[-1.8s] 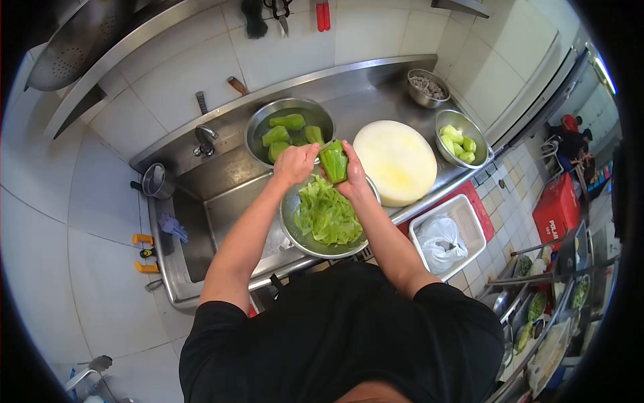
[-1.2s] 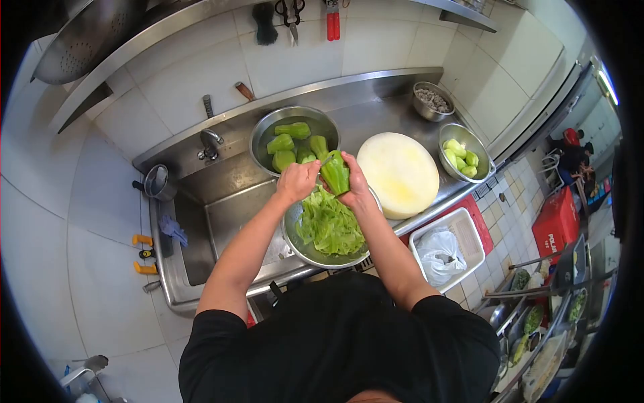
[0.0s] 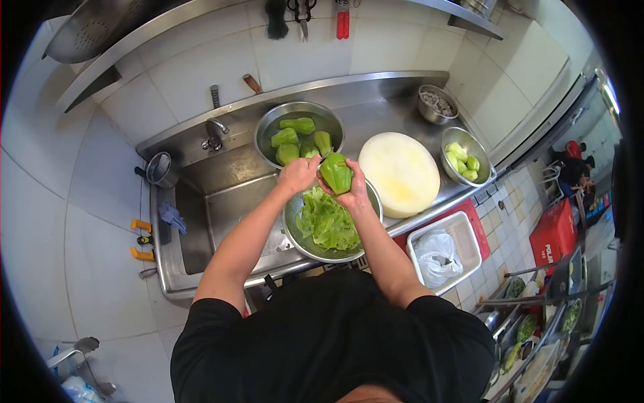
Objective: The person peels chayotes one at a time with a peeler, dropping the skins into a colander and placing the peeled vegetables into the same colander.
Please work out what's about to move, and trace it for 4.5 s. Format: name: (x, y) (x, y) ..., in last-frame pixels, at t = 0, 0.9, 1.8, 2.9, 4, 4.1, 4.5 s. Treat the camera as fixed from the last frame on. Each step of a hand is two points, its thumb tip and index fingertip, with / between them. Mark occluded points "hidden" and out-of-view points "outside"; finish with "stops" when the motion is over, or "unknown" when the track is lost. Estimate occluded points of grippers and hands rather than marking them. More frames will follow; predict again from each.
small metal peeler: (322, 162) (324, 163) (326, 187) (328, 162) (329, 164) stops
left hand: (317, 157)/(313, 171) (318, 162)/(316, 171) (327, 191)/(325, 202) (323, 166)/(318, 178) (323, 162)/(317, 174) (327, 162)/(321, 172) (326, 165)/(323, 176)
right hand: (348, 159)/(333, 160) (346, 159)/(336, 159) (348, 156)/(338, 156) (350, 157)/(337, 159) (364, 164)/(345, 163) (361, 166)/(342, 165) (357, 166)/(338, 166)

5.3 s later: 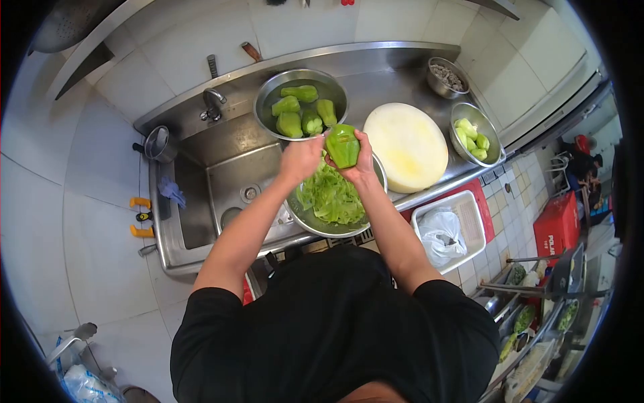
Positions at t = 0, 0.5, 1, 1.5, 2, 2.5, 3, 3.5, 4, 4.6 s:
green chayote: (342, 146) (342, 146) (338, 149) (334, 148) (331, 155) (336, 151) (340, 156) (345, 157) (349, 153) (338, 151)
small metal peeler: (326, 135) (327, 154) (312, 134) (331, 159) (315, 136) (331, 157) (330, 142) (329, 145) (328, 147) (330, 160)
left hand: (321, 136)/(320, 149) (327, 153)/(324, 166) (311, 134)/(307, 146) (331, 158)/(322, 171) (313, 135)/(309, 152) (332, 160)/(322, 173) (327, 142)/(318, 155) (327, 139)/(317, 155) (323, 144)/(320, 155) (333, 163)/(329, 174)
right hand: (359, 131)/(337, 128) (356, 128)/(336, 128) (351, 131)/(334, 130) (345, 128)/(332, 129) (343, 135)/(329, 136) (345, 132)/(336, 133) (349, 136)/(340, 136) (356, 139)/(347, 138) (363, 135)/(349, 137) (352, 133)/(335, 135)

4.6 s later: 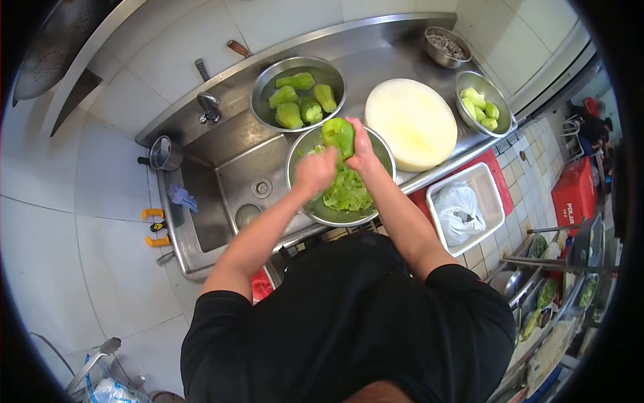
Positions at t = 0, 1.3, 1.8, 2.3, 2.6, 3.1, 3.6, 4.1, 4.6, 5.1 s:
small metal peeler: (330, 148) (333, 155) (333, 158) (333, 154) (316, 139) (329, 139) (326, 130) (312, 143) (316, 137) (331, 137)
left hand: (334, 151)/(332, 162) (330, 156)/(326, 165) (333, 161)/(328, 169) (332, 157)/(329, 168) (314, 143)/(310, 156) (325, 142)/(319, 155) (318, 134)/(313, 144) (320, 146)/(305, 152) (309, 136)/(301, 149) (324, 140)/(319, 151)

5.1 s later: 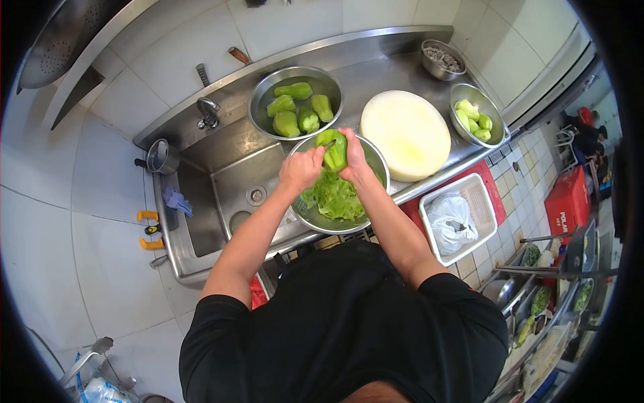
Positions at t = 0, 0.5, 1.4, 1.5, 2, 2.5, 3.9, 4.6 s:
green chayote: (333, 149) (339, 141) (340, 142) (342, 136) (339, 141) (337, 145) stops
small metal peeler: (328, 146) (339, 170) (331, 137) (339, 161) (322, 139) (318, 129) (326, 129) (324, 133)
left hand: (321, 148)/(316, 159) (337, 175)/(331, 189) (326, 141)/(322, 152) (339, 165)/(328, 175) (317, 141)/(316, 151) (313, 126)/(306, 140) (320, 130)/(312, 141) (318, 137)/(317, 147)
right hand: (342, 127)/(329, 132) (351, 122)/(334, 128) (354, 122)/(337, 119) (355, 119)/(339, 119) (349, 122)/(336, 121) (349, 124)/(332, 126) (348, 121)/(334, 127) (343, 122)/(334, 131)

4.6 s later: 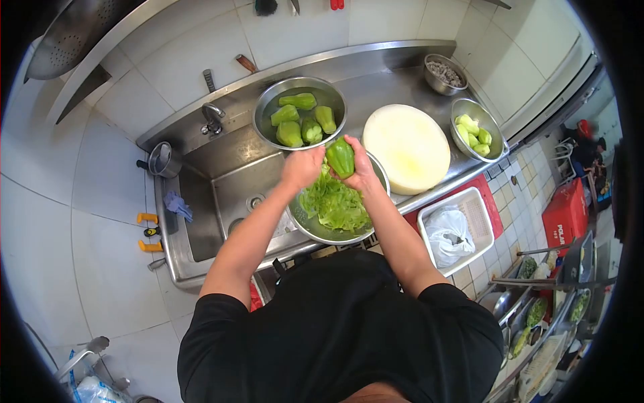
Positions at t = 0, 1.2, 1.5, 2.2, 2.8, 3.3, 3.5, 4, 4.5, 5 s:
small metal peeler: (328, 145) (343, 175) (326, 150) (328, 178) (316, 145) (321, 142) (329, 166) (323, 155) (321, 146) (320, 144)
left hand: (322, 148)/(320, 159) (337, 177)/(332, 188) (322, 155)/(318, 166) (326, 178)/(322, 190) (309, 141)/(308, 161) (316, 141)/(312, 158) (329, 171)/(326, 181) (319, 156)/(314, 168) (316, 151)/(313, 162) (315, 146)/(309, 155)
right hand: (347, 135)/(338, 143) (347, 130)/(338, 134) (342, 133)/(332, 141) (339, 146)/(327, 153) (348, 137)/(334, 144) (345, 135)/(333, 141) (346, 130)/(337, 133) (345, 130)/(337, 134) (338, 134)/(328, 137) (334, 136)/(326, 140)

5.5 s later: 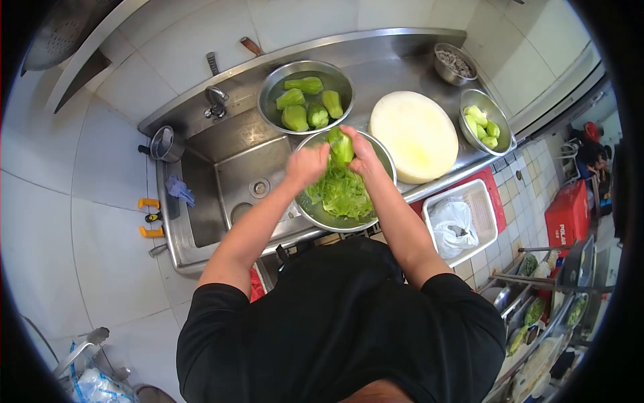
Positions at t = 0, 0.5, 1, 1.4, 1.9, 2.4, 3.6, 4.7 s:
green chayote: (341, 146) (339, 147) (338, 140) (339, 140) (340, 139) (339, 142) (358, 138) (350, 144)
small metal peeler: (331, 144) (326, 134) (324, 134) (324, 136) (342, 165) (343, 170) (340, 129) (334, 140)
left hand: (327, 148)/(317, 157) (321, 137)/(317, 146) (318, 138)/(314, 152) (322, 141)/(319, 153) (336, 165)/(326, 180) (338, 174)/(331, 181) (332, 130)/(323, 143) (329, 142)/(325, 157)
right hand: (341, 128)/(336, 131) (341, 126)/(335, 130) (343, 120)/(331, 126) (347, 121)/(334, 125) (348, 121)/(335, 126) (344, 123)/(331, 129) (375, 128)/(349, 121) (360, 129)/(344, 129)

